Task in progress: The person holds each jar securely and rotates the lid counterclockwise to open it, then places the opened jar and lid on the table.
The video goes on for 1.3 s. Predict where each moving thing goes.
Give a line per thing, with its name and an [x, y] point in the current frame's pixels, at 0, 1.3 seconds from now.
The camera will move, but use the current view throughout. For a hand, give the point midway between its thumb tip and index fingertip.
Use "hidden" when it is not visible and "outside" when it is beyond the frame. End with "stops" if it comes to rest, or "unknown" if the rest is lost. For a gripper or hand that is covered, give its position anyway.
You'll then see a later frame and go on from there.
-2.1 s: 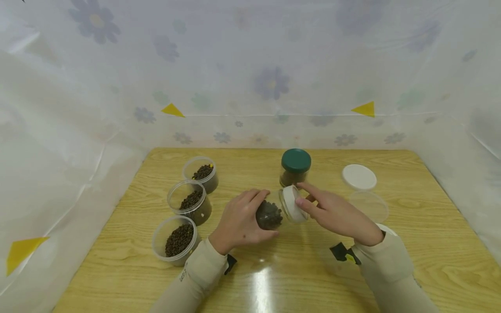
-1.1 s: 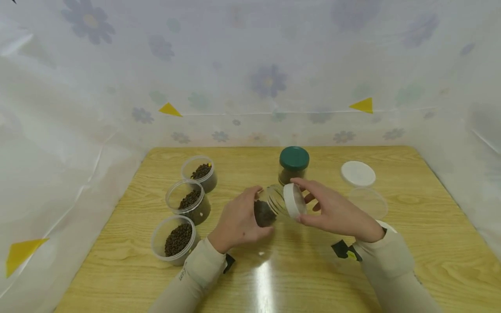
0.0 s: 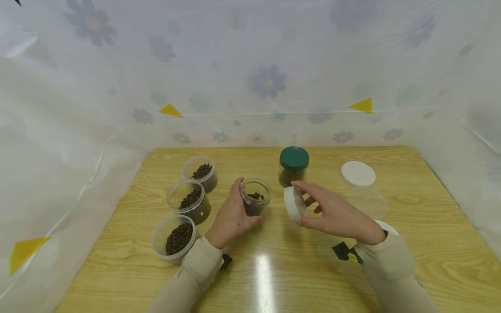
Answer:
taller glass jar of coffee beans: [254, 197] [231, 191]
small white screw lid: [295, 203] [313, 206]
left hand: [254, 196] [230, 176]
right hand: [295, 200] [313, 201]

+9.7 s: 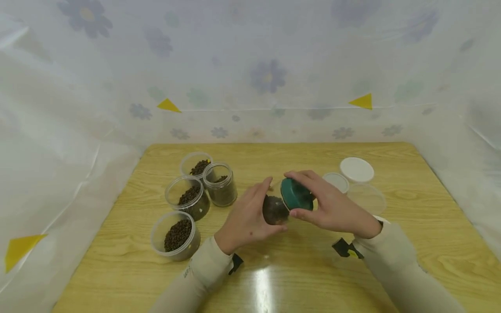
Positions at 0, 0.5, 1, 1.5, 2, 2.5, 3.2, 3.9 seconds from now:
right hand: [289, 194] [292, 191] [293, 195] [289, 201] [296, 192] [295, 192] [291, 201] [318, 184]

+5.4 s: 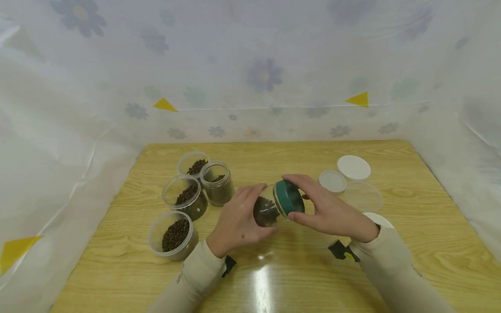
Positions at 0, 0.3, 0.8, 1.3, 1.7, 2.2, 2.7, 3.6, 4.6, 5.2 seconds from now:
right hand: [287, 195] [293, 186] [295, 189] [291, 197] [292, 198] [291, 197] [291, 193] [296, 187] [294, 195] [294, 198]

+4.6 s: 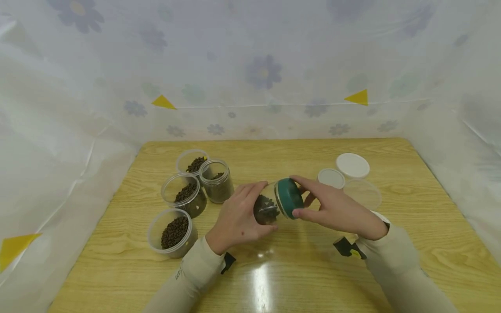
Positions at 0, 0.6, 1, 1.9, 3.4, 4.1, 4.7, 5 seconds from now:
shorter glass jar of coffee beans: [268, 206] [266, 207] [267, 207] [268, 208] [268, 212] [262, 214] stops
green screw lid: [290, 198] [290, 199] [289, 198] [291, 198] [289, 203] [281, 209] [297, 211] [308, 210]
left hand: [275, 205] [274, 206] [274, 206] [276, 207] [271, 214] [269, 213] [258, 208] [266, 206]
right hand: [293, 193] [293, 195] [296, 189] [290, 195] [289, 197] [280, 204] [297, 206] [307, 205]

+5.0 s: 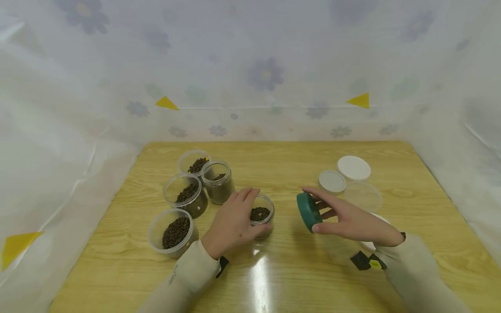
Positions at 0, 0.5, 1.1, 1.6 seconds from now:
shorter glass jar of coffee beans: [261, 217] [257, 216] [228, 212] [218, 213]
green screw lid: [309, 212] [315, 220] [324, 215] [333, 213]
left hand: [267, 207] [265, 207] [233, 203] [222, 205]
right hand: [308, 207] [315, 214] [323, 210] [332, 211]

